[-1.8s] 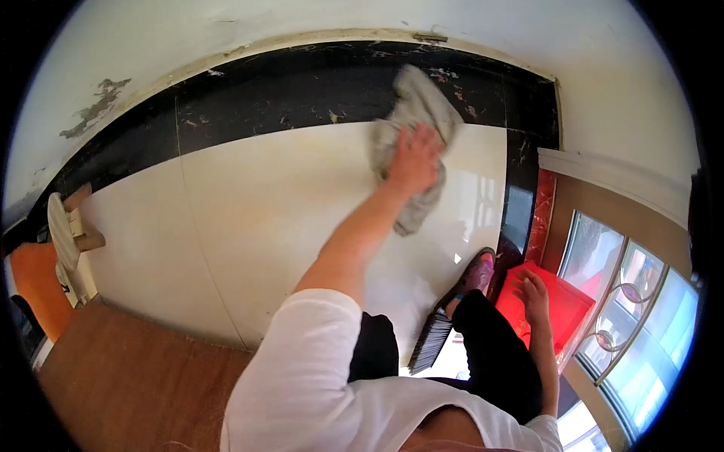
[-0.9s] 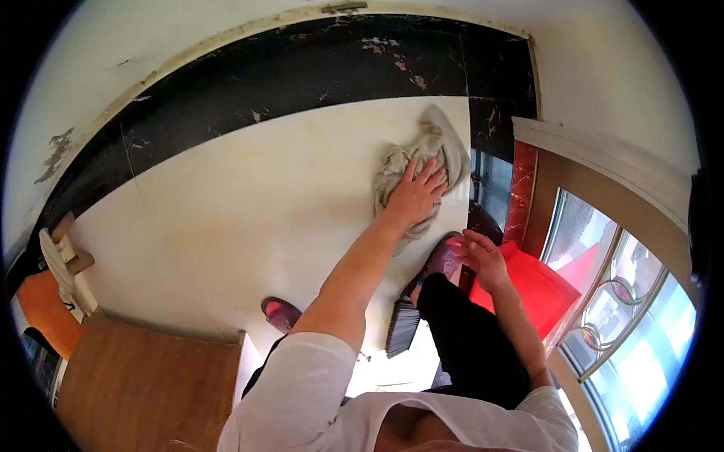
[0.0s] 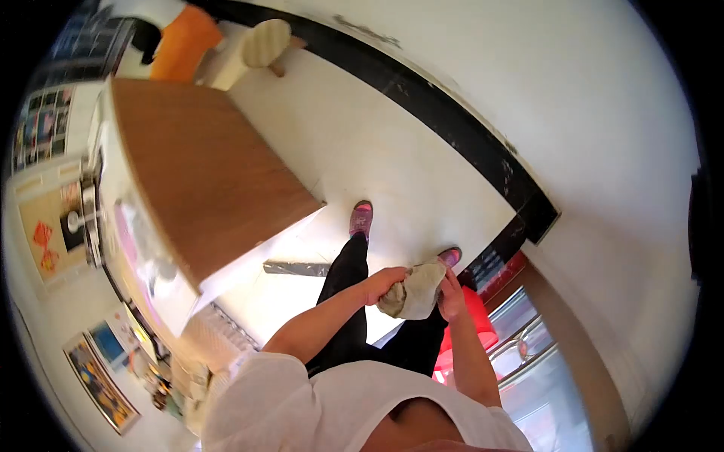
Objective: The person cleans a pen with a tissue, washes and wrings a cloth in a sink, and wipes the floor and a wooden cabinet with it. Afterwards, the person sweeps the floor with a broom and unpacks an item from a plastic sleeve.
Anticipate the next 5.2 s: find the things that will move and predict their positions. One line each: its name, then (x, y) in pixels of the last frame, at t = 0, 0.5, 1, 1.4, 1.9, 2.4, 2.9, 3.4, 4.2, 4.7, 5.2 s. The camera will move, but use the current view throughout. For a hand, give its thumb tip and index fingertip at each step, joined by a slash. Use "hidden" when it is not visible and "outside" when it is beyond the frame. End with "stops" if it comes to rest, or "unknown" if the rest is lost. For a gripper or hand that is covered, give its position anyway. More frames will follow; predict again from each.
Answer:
grey cleaning cloth: (413, 292) (220, 359) (250, 336) (199, 280) (216, 256) (143, 152) (265, 251) (200, 210) (258, 285) (210, 289) (195, 344)
left hand: (408, 274)/(415, 278) (195, 361)/(211, 353) (212, 353)/(225, 332) (158, 301)/(144, 289) (161, 294)/(150, 280) (162, 300)/(158, 284) (164, 306)/(160, 291) (158, 299)/(155, 282) (211, 343)/(203, 332) (274, 373)/(276, 366) (290, 395)/(292, 389)
right hand: (441, 276)/(438, 261) (402, 284)/(405, 266) (268, 337)/(267, 313) (207, 293)/(207, 267) (219, 273)/(223, 252) (141, 155)/(148, 139) (270, 264)/(263, 245) (214, 229)/(205, 202) (250, 286)/(257, 264) (226, 302)/(200, 281) (202, 350)/(187, 337)

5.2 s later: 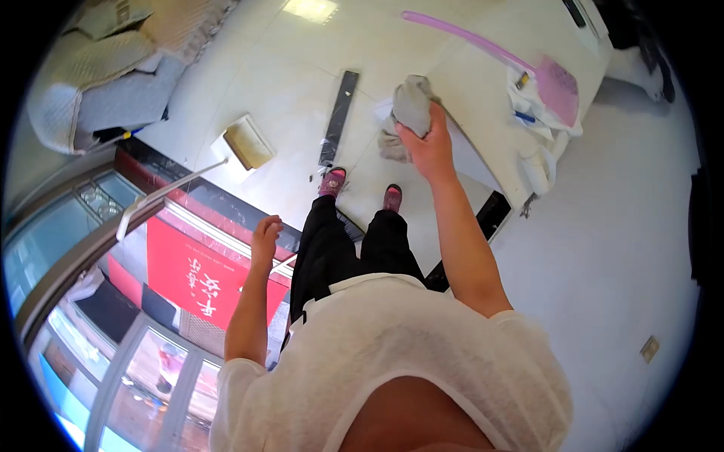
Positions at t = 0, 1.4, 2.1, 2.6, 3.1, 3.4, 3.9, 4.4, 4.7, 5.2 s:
grey cleaning cloth: (407, 113) (161, 282) (148, 318) (131, 348) (90, 307) (73, 288) (60, 266) (43, 231) (33, 218) (26, 192)
left hand: (275, 225)/(278, 219) (151, 305)/(156, 276) (155, 322)/(153, 319) (134, 357)/(131, 344) (100, 332)/(100, 324) (160, 349)/(165, 348) (110, 324)/(112, 323) (77, 284)/(79, 284) (74, 278)/(75, 279) (28, 231)/(29, 229)
right hand: (402, 129)/(421, 101) (161, 275)/(160, 258) (144, 322)/(138, 312) (139, 348)/(126, 348) (89, 309)/(90, 302) (72, 290)/(74, 286) (57, 265)/(58, 260) (40, 230)/(42, 226) (30, 215)/(32, 212) (24, 188)/(25, 187)

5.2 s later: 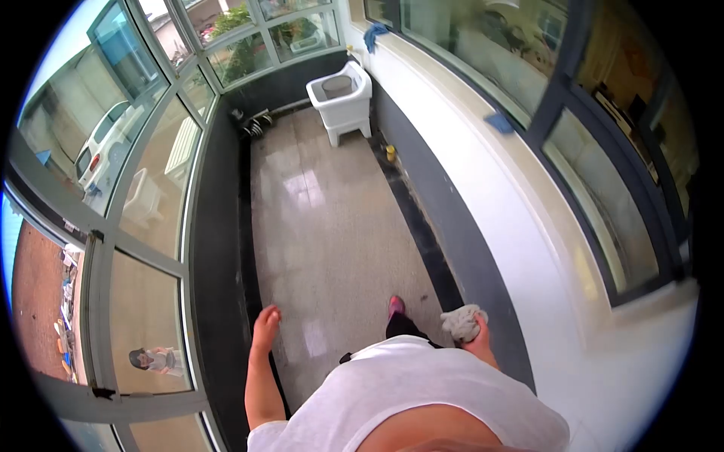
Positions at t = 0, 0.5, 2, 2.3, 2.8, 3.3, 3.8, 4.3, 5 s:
grey cleaning cloth: (463, 323) (409, 186) hidden hidden hidden hidden hidden hidden hidden
left hand: (276, 313)/(276, 306) (290, 334)/(289, 337) (270, 137)/(272, 139) (356, 137)/(360, 140) (395, 236)/(394, 238) (493, 413)/(494, 411) (492, 448)/(493, 446) outside unknown
right hand: (475, 314)/(468, 309) (417, 178)/(411, 180) (425, 232)/(429, 238) (341, 284)/(345, 292) (271, 375)/(271, 373) (308, 441)/(307, 439) outside outside unknown

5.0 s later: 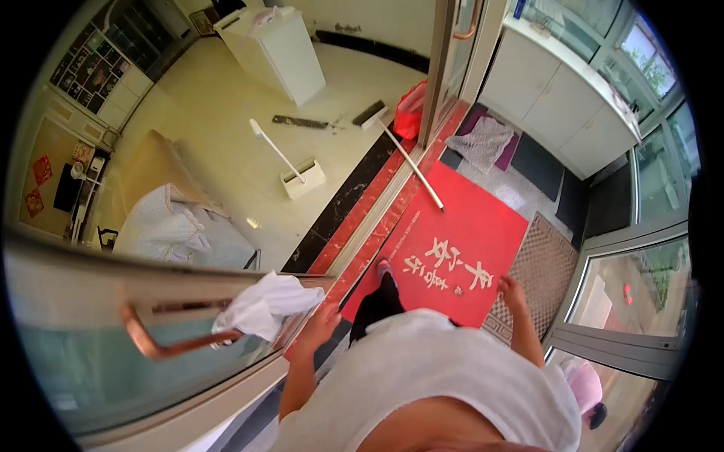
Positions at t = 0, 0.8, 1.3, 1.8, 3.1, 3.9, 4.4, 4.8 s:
white wooden cabinet: (277, 54) (277, 54) (277, 54) (277, 54) (274, 56) (265, 62) (265, 62) (270, 59)
left hand: (341, 316)/(339, 306) (295, 139)/(295, 139) (238, 77)/(239, 79) (236, 55)/(231, 56) (234, 25)/(238, 23) (226, 21)/(225, 27) stops
right hand: (499, 282)/(499, 278) (417, 100)/(418, 101) (333, 52)/(337, 55) (293, 33)/(296, 38) (281, 55)/(282, 62) (280, 53)/(280, 62) (285, 51)/(286, 56) (285, 51)/(286, 55)

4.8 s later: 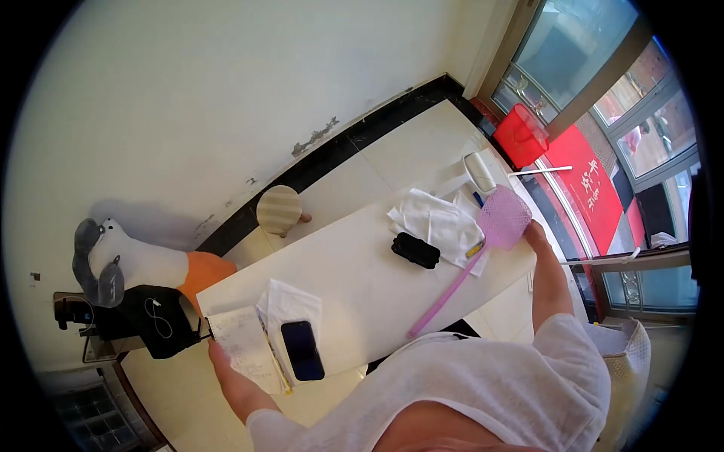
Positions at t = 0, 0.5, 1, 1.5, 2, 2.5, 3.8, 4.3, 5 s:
white wooden cabinet: (362, 271) (360, 266) (358, 255) (365, 231) (367, 223) (363, 221) (356, 224) (357, 223) (365, 232)
left hand: (206, 336)/(216, 338) (205, 328)/(216, 327) (201, 306)/(209, 306) (214, 296)/(212, 296) (218, 303)/(221, 301) (221, 318)/(228, 311) (252, 344)/(258, 334) stops
right hand: (523, 224)/(521, 225) (526, 230)/(526, 230) (532, 241)/(532, 241) (530, 235)/(531, 228) (548, 219)/(546, 211) (545, 195)/(544, 188) (545, 178)/(543, 172) (544, 174)/(542, 168) (541, 183)/(539, 177)

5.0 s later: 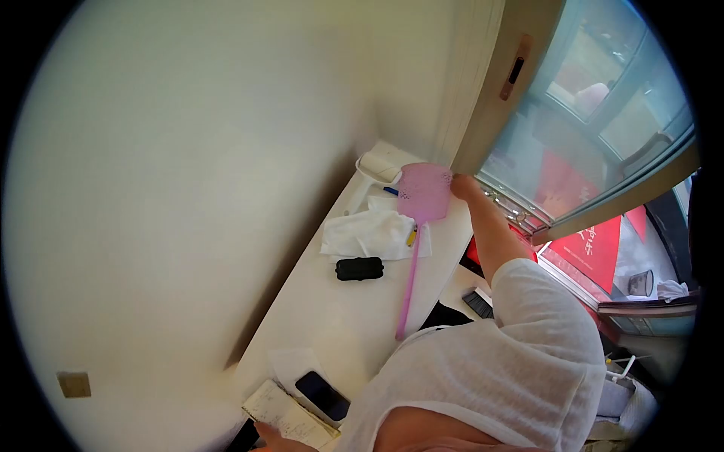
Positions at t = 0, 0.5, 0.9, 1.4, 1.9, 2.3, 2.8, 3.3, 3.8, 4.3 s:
white wooden cabinet: (345, 303) (358, 318) (364, 319) (354, 317) (350, 313) (352, 305) stops
white broom with dark bristles: (478, 302) (478, 302) (478, 302) (478, 302) (478, 302) (478, 302) (478, 302) (478, 302) (478, 302) (506, 263)
left hand: (253, 409)/(263, 406) (238, 371)/(250, 374) (237, 403)/(250, 407) (237, 430)/(250, 432) (243, 426)/(243, 428) (233, 424)/(239, 427) (347, 367)/(327, 354) (396, 305)/(384, 291) (373, 315)/(353, 305) unknown
right hand: (452, 183)/(453, 182) (446, 175)/(450, 176) (457, 178)/(456, 173) (495, 254)/(499, 239) (540, 311)/(542, 315) (525, 328)/(526, 325) (549, 340)/(549, 336) (562, 309)/(563, 305) (529, 319)/(528, 315) (521, 297)/(521, 294)

